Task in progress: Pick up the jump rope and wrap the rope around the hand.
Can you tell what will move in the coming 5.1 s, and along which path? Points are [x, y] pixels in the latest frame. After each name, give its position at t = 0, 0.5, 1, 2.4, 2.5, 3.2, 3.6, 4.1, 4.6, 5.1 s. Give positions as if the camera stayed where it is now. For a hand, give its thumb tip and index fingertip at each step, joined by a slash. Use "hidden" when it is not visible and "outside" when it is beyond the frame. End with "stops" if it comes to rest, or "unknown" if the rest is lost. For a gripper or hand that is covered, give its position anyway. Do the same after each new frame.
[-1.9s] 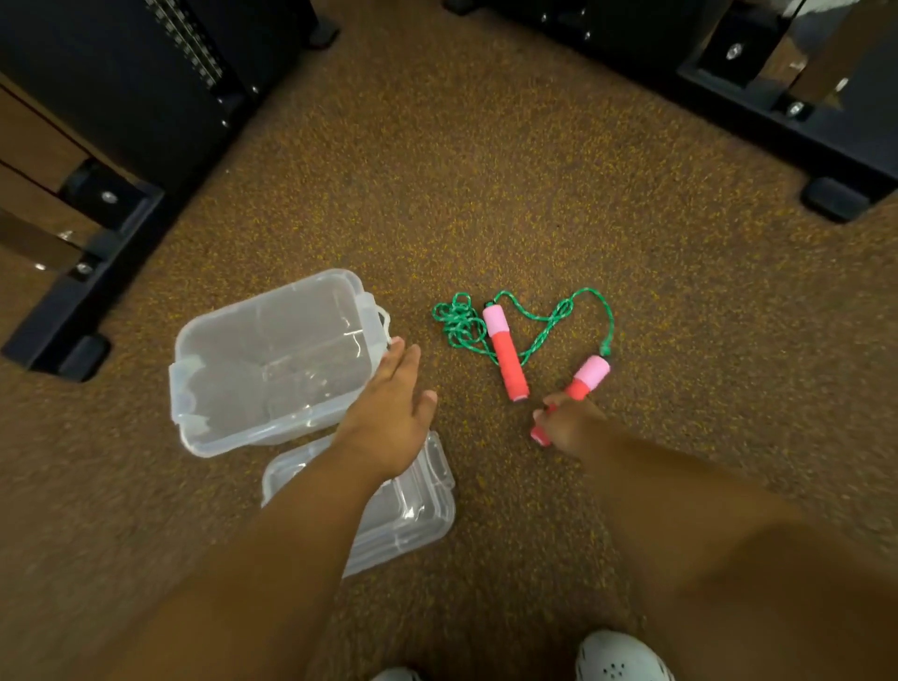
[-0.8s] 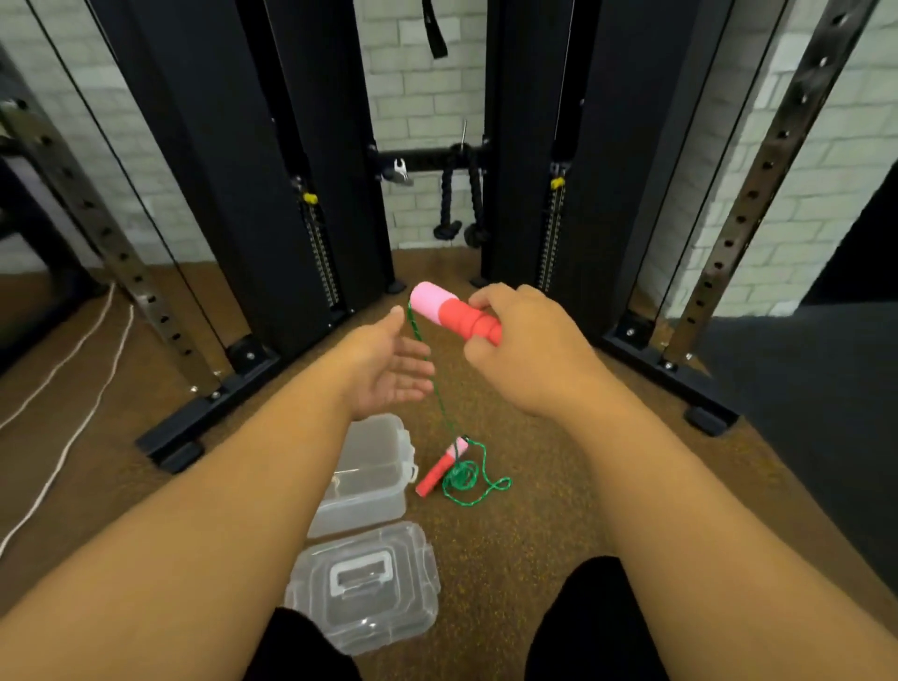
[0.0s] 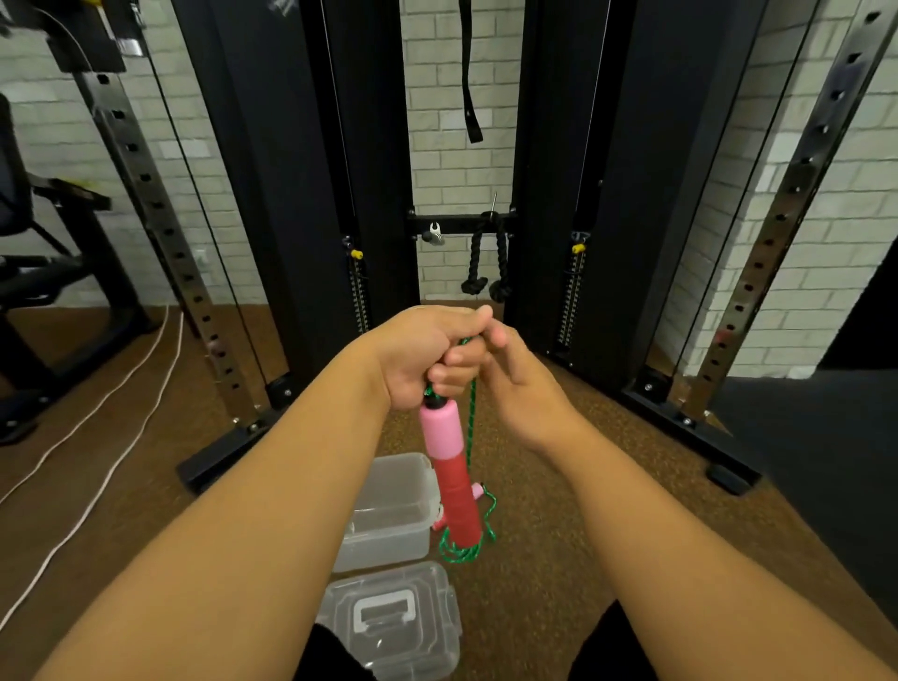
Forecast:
green jump rope with pink and red handles: [449, 449] [438, 397] [443, 417] [446, 467] [454, 472] [449, 444] [425, 446] [431, 450] [430, 434] [445, 465]
left hand: [492, 312]/[502, 344] [455, 298]/[484, 280] [445, 306]/[487, 276] [460, 297]/[502, 269] [465, 297]/[510, 270] [441, 388]/[482, 259] [438, 374]/[466, 279] [450, 318]/[507, 279] [417, 295]/[450, 240] [460, 333]/[493, 290]
right hand: [475, 354]/[463, 320] [460, 368]/[457, 364] [471, 396]/[436, 355] [472, 336]/[469, 330] [474, 330]/[469, 324] [478, 409]/[462, 397] [451, 394]/[458, 395] [472, 329]/[464, 329] [457, 427]/[452, 418] [460, 372]/[475, 374]

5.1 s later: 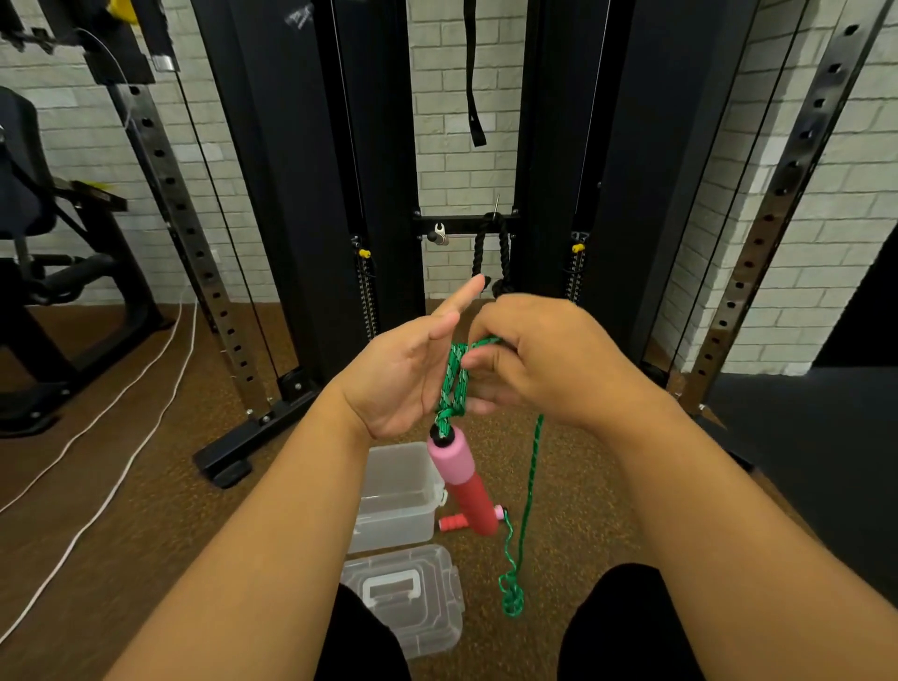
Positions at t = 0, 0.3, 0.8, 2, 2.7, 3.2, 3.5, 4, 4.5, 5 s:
green jump rope with pink and red handles: [449, 428] [435, 422] [439, 398] [436, 382] [435, 400] [432, 382] [426, 364] [437, 409] [440, 416] [437, 381]
left hand: [463, 315]/[492, 281] [459, 305]/[484, 258] [425, 274]/[432, 221] [412, 259]/[420, 204] [442, 285]/[445, 234] [412, 260]/[432, 203] [395, 256]/[388, 193] [436, 284]/[452, 254] [426, 281]/[475, 255] [403, 266]/[423, 216]
right hand: [463, 349]/[475, 352] [497, 321]/[484, 322] [458, 409]/[454, 405] [477, 360]/[456, 340] [474, 323]/[477, 325] [486, 344]/[464, 326] [450, 392]/[439, 371] [448, 361]/[463, 348] [490, 333]/[471, 324] [455, 390]/[451, 389]

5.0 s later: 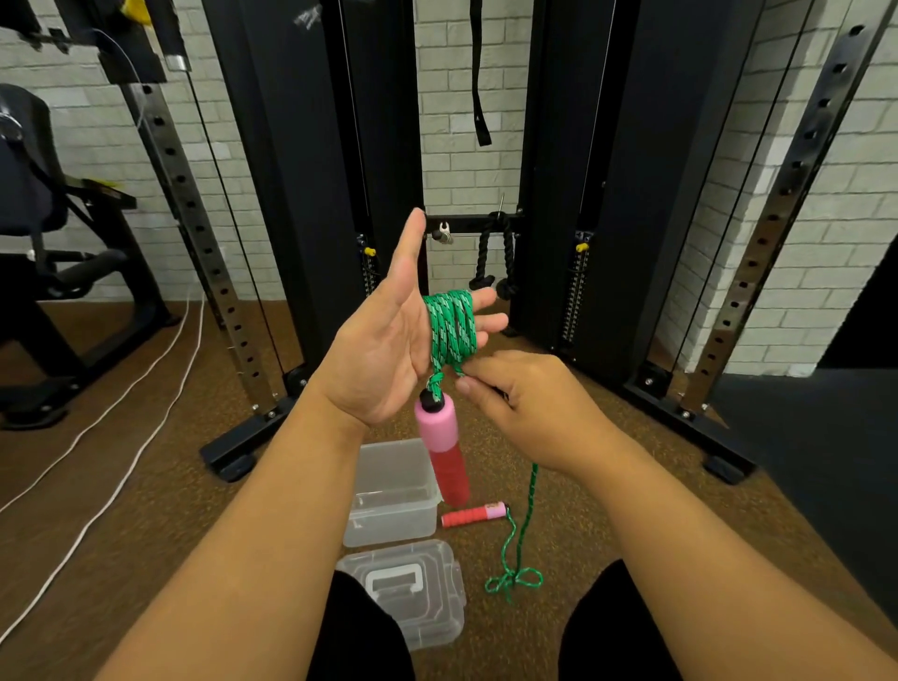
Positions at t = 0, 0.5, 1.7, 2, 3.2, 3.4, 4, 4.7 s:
green jump rope with pink and red handles: [442, 372] [443, 396] [439, 391] [444, 402] [439, 392] [441, 393] [437, 343] [432, 381]
left hand: [410, 259]/[429, 212] [450, 294]/[456, 251] [427, 297]/[438, 254] [445, 289]/[462, 253] [435, 280]/[456, 240] [423, 264]/[469, 246] [393, 252]/[392, 193] [420, 265]/[439, 230]
right hand: [459, 381]/[455, 381] [456, 355]/[467, 353] [455, 389]/[462, 386] [470, 329]/[470, 332] [477, 340]/[480, 336] [492, 318]/[483, 312] [463, 392]/[448, 367] [467, 351]/[466, 345]

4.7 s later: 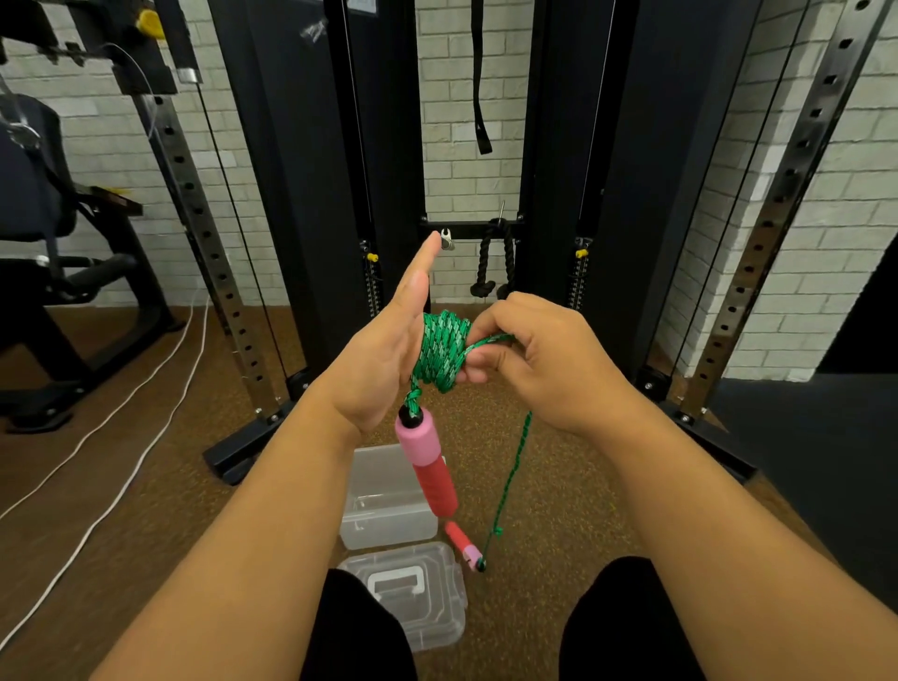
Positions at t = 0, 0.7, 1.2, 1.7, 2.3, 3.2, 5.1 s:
green jump rope with pink and red handles: [435, 379] [413, 367] [428, 364] [483, 378] [474, 365] [482, 405] [473, 399]
left hand: [424, 267]/[442, 235] [353, 265]/[380, 222] [422, 270]/[430, 235] [452, 279]/[486, 246] [450, 278]/[440, 232] [455, 292]/[488, 252] [462, 314]/[486, 284]
right hand: [469, 350]/[468, 345] [442, 378]/[430, 370] [441, 378]/[452, 372] [515, 316]/[499, 309] [483, 410]/[468, 391] [494, 331]/[484, 330] [494, 319]/[481, 318]

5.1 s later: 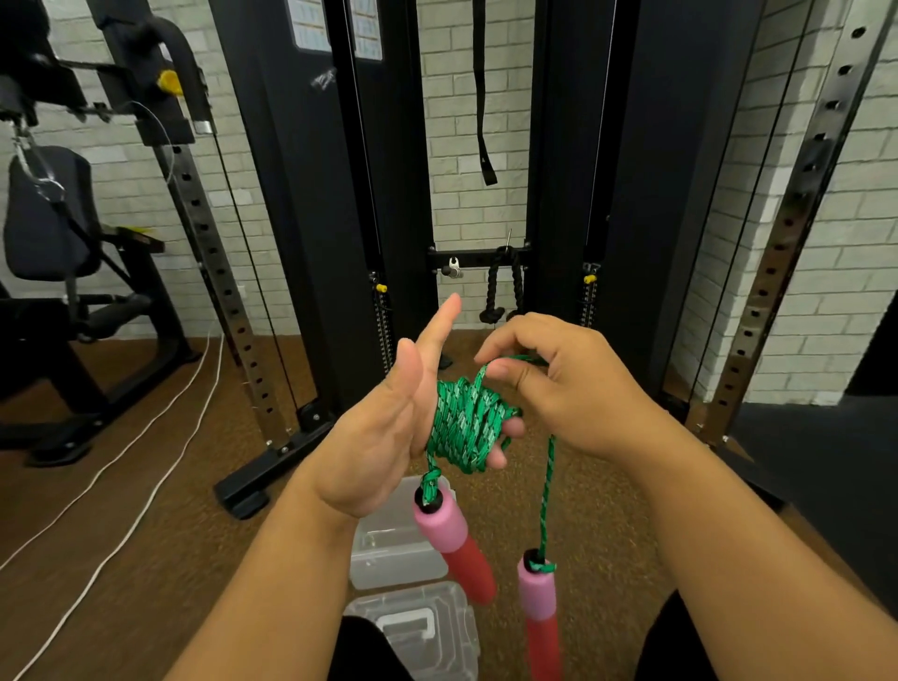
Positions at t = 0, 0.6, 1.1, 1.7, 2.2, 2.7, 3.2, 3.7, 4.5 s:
green jump rope with pink and red handles: [467, 449] [455, 399] [459, 389] [491, 406] [487, 408] [490, 395] [484, 419] [483, 432] [494, 423]
left hand: [449, 369]/[480, 328] [407, 292]/[417, 249] unknown
right hand: [490, 364]/[476, 363] [458, 418]/[461, 437] [462, 397]/[473, 400] [499, 317]/[481, 318] [527, 381]/[466, 367] [542, 314]/[507, 363] [494, 363]/[447, 358] [464, 410]/[456, 376] [477, 394]/[475, 368]

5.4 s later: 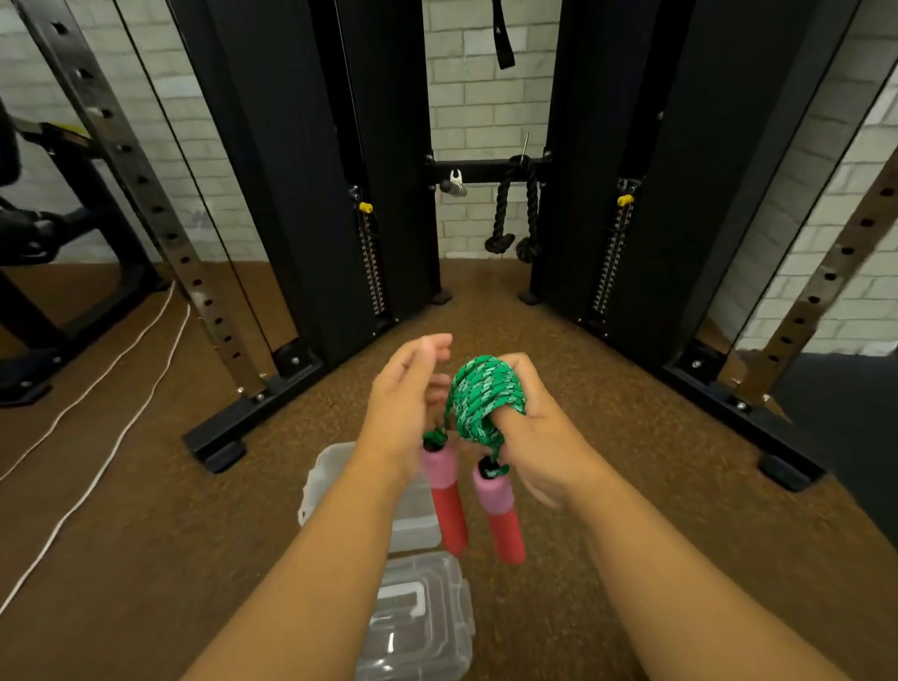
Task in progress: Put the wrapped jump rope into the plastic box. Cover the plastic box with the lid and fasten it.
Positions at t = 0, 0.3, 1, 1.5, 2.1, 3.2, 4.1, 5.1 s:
green jump rope with pink and red handles: [480, 428] [474, 423] [498, 427] [512, 459] [525, 521] [512, 543] [505, 534] [505, 534]
clear plastic box: [373, 496] [377, 484] [421, 475] [523, 548] stops
left hand: [433, 345]/[451, 340] [391, 475]/[398, 465] [424, 509]/[422, 497] [476, 544]/[475, 539] [519, 554]/[513, 524] [512, 583]/[515, 583] [437, 597]/[403, 610] unknown
right hand: [481, 404]/[469, 378] [481, 416]/[469, 394] [504, 419]/[495, 399] [520, 454]/[509, 434] [528, 499]/[520, 483] [506, 612]/[507, 603] [472, 598]/[474, 595] [474, 626]/[477, 620]

